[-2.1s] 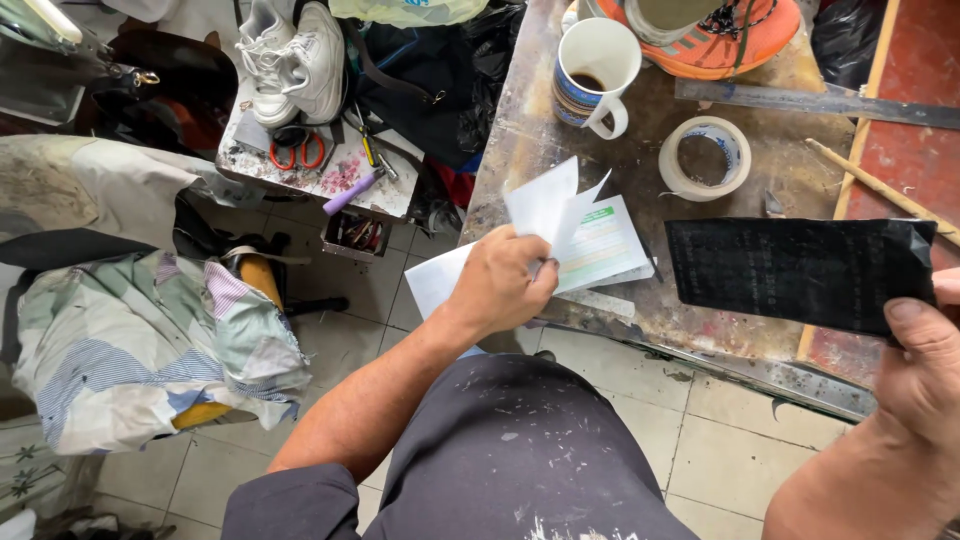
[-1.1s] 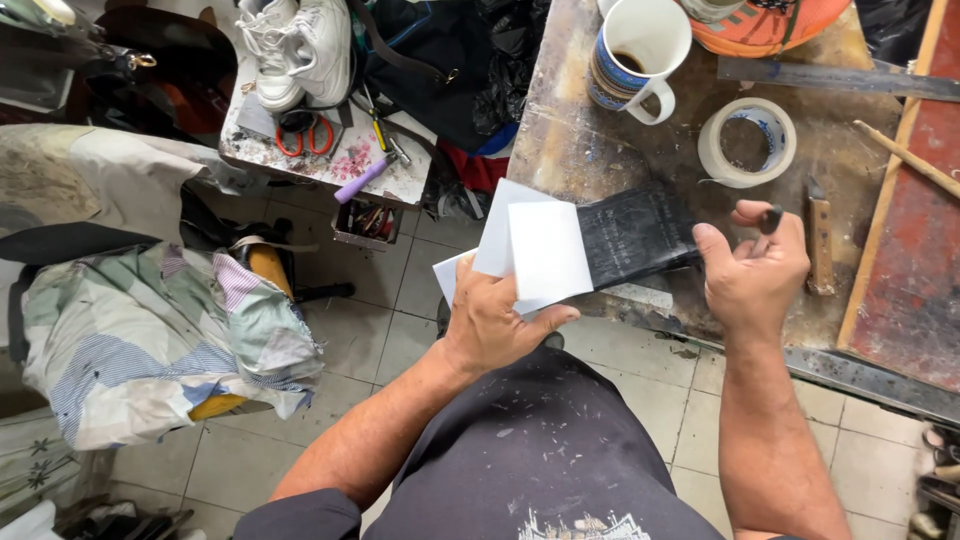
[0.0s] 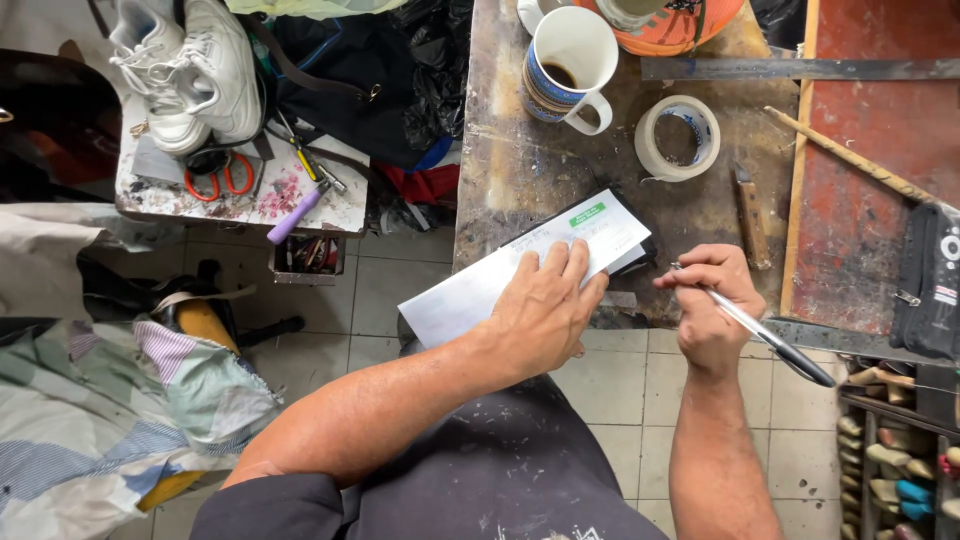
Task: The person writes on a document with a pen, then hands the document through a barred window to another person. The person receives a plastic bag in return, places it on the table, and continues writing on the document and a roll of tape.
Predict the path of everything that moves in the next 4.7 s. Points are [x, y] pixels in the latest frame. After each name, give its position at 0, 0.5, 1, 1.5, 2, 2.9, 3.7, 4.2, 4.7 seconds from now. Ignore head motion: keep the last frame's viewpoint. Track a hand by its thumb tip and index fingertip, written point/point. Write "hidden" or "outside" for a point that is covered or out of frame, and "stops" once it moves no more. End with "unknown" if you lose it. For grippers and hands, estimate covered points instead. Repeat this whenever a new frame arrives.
white receipt book with green label: [522, 258] [520, 254] [523, 254] [523, 250] [510, 263] [528, 251] [528, 250] [527, 259] [535, 273]
clear ballpoint pen with black cap: [750, 322] [676, 248] [675, 253] [684, 255] [687, 256] [678, 256] [685, 254] [688, 306] [539, 364]
left hand: [575, 347]/[599, 271] [565, 334]/[583, 263] [562, 337]/[587, 264] [563, 333]/[586, 263] [582, 328]/[591, 266] [558, 340]/[581, 268] [558, 339]/[581, 269] [577, 370]/[579, 283] [470, 322]/[484, 301]
right hand: [675, 281]/[674, 279] [605, 236]/[610, 235] [605, 237]/[610, 237] [607, 237]/[618, 242] [612, 231]/[627, 240] [610, 233]/[618, 239] [617, 231]/[625, 237] [669, 254]/[652, 246] [504, 344]/[506, 329]

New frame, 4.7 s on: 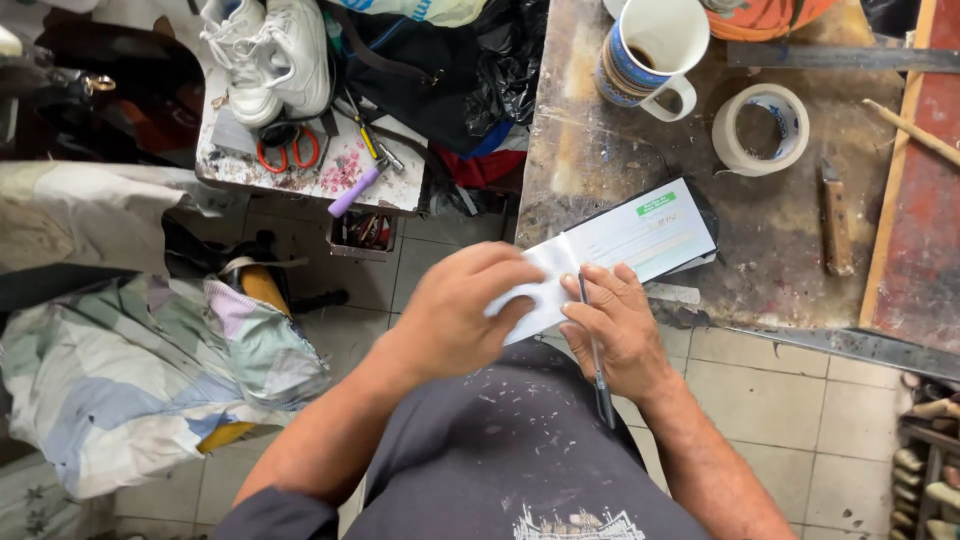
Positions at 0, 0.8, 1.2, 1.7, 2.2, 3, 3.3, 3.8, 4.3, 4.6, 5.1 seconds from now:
white receipt book with green label: [600, 255] [574, 254] [573, 251] [575, 248] [575, 247] [577, 247] [578, 244] [578, 246] [585, 248] stops
clear ballpoint pen with black cap: [594, 348] [662, 252] [655, 256] [657, 257] [660, 258] [664, 261] [665, 256] [669, 256] [692, 239] [680, 246] [684, 247]
left hand: [532, 298]/[550, 277] [581, 346]/[587, 282] [574, 352]/[589, 278] [566, 353]/[589, 277] [561, 352]/[588, 277] [556, 350]/[586, 280] stops
right hand: [558, 325]/[562, 310] [595, 240]/[597, 240] [587, 242]/[594, 243] [592, 242]/[595, 246] [596, 242]/[598, 244] [604, 241]/[605, 245] [605, 239]/[605, 242] [609, 240]/[607, 242] [621, 230]/[629, 233] stops

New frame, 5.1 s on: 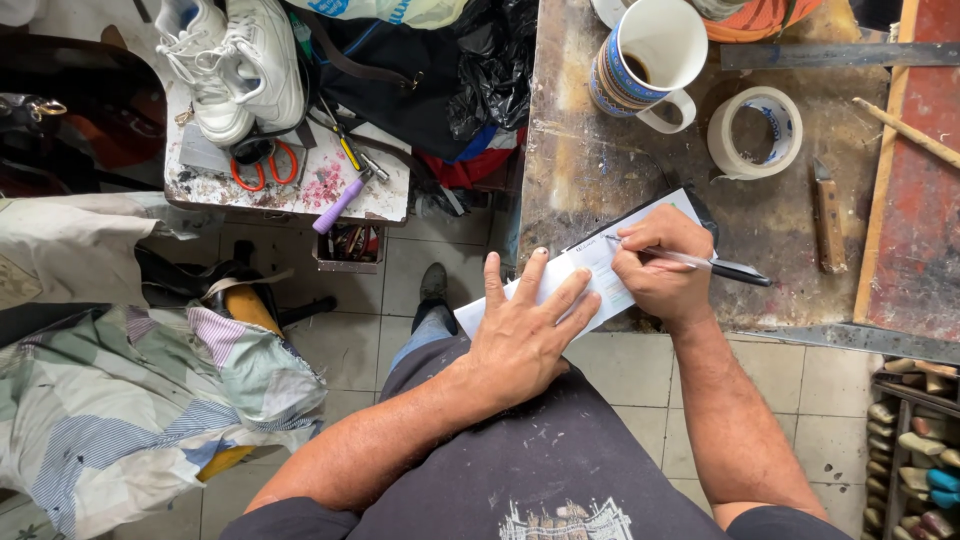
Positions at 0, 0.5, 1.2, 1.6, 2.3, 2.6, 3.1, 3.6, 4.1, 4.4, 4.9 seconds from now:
clear ballpoint pen with black cap: [689, 260] [690, 257] [678, 275] [666, 283] [667, 282] [670, 282] [672, 284] [671, 285] [691, 271] [684, 273] [685, 277]
right hand: [622, 244]/[628, 249] [626, 244]/[630, 247] [608, 261]/[617, 264] [601, 267]/[605, 268] [610, 264]/[610, 268] [613, 261]/[612, 265] [615, 261]/[617, 267] [616, 257]/[616, 264] [625, 252]/[631, 257] stops

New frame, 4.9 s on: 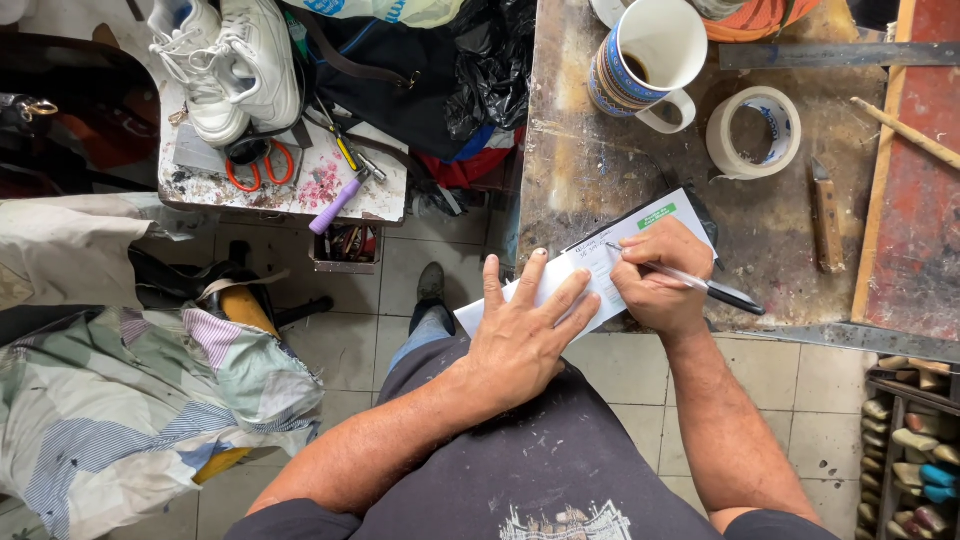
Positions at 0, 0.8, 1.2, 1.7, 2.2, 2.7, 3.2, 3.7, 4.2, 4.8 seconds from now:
white receipt book with green label: [588, 260] [588, 260] [588, 260] [593, 268] [608, 283] [633, 294] [658, 292] [620, 268] [607, 272] [623, 270]
clear ballpoint pen with black cap: [684, 278] [686, 275] [686, 275] [757, 253] [784, 321] [799, 323] [797, 321] [779, 311] [746, 308] [819, 275]
left hand: [552, 362]/[592, 300] [551, 364]/[592, 300] [550, 364]/[591, 301] [566, 371]/[594, 298] [563, 304]/[564, 257] [597, 257]/[568, 239] [612, 246]/[604, 200] [605, 336]/[602, 300] [596, 340]/[603, 298] [627, 321]/[627, 289]
right hand: [627, 254]/[630, 260] [627, 251]/[631, 257] [632, 249]/[633, 256] [686, 213]/[706, 216] [763, 282]/[740, 263] [762, 282]/[755, 273] [753, 282]/[754, 274] [733, 268]/[756, 250] [710, 275]/[728, 253] [755, 246]/[795, 220]

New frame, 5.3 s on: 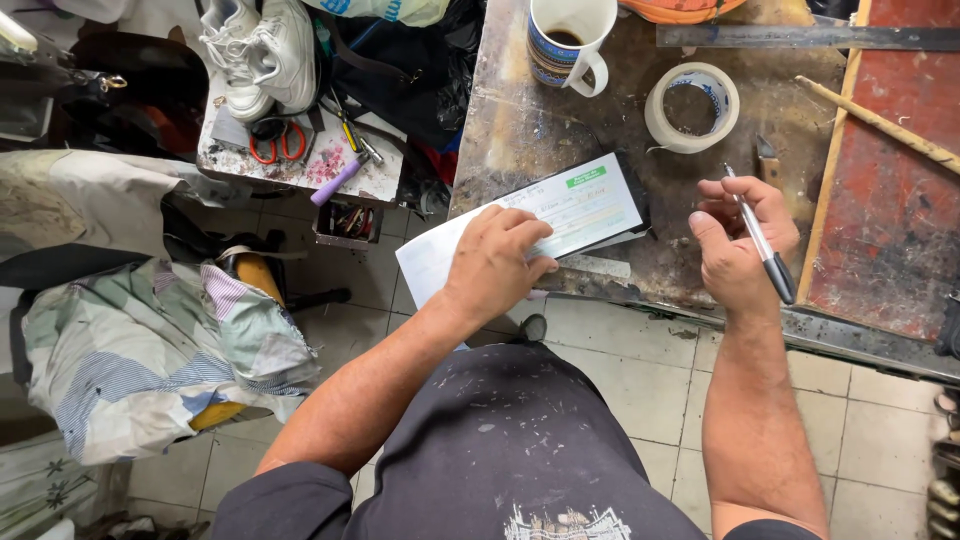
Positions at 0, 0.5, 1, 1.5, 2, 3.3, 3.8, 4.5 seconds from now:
clear ballpoint pen with black cap: [758, 234] [760, 167] [735, 179] [697, 169] [735, 301] [790, 330] [759, 318] [768, 305]
roll of masking tape: [691, 108] [691, 108] [691, 108] [691, 105] [687, 210] [636, 271] stops
left hand: [552, 264]/[545, 233] [538, 240]/[544, 210] [547, 243]/[545, 223] [565, 265]/[559, 229] [558, 254]/[554, 207] [633, 314]/[650, 264] stops
right hand: [699, 212]/[722, 185] [703, 160]/[716, 126] [690, 173]/[703, 137] [686, 151]/[683, 131] [698, 257]/[709, 238] [666, 294]/[678, 305] [653, 284]/[664, 294] [655, 279]/[672, 292]

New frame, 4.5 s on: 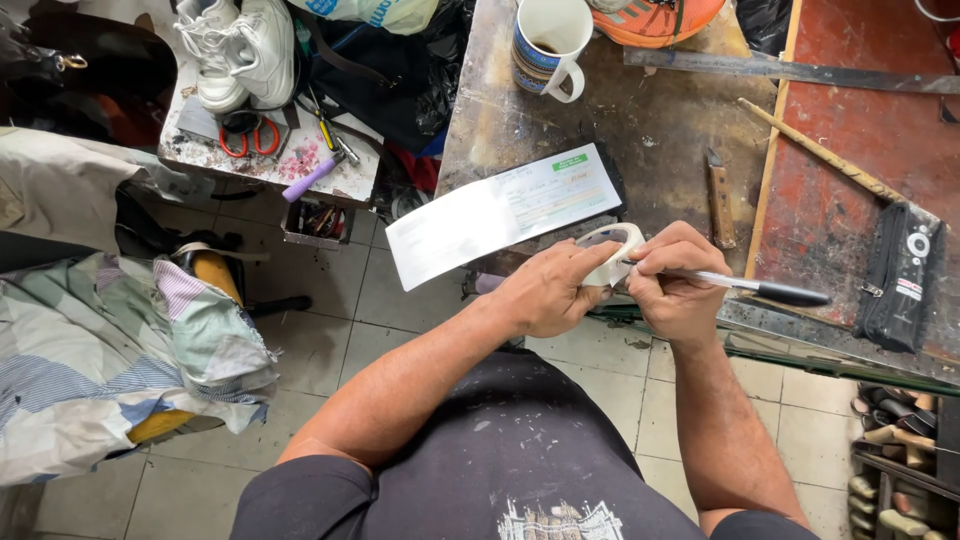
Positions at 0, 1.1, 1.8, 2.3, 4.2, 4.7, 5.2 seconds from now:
clear ballpoint pen with black cap: [727, 280] [730, 277] [737, 265] [698, 283] outside outside outside
roll of masking tape: [609, 253] [608, 254] [611, 256] [594, 261] hidden hidden [639, 259]
left hand: [610, 291]/[621, 248] [606, 293]/[617, 247] [602, 294]/[620, 251] [586, 294]/[599, 253] unknown
right hand: [629, 261]/[644, 272] [635, 255]/[649, 266] [664, 246]/[678, 249] [677, 242]/[664, 234] outside outside outside

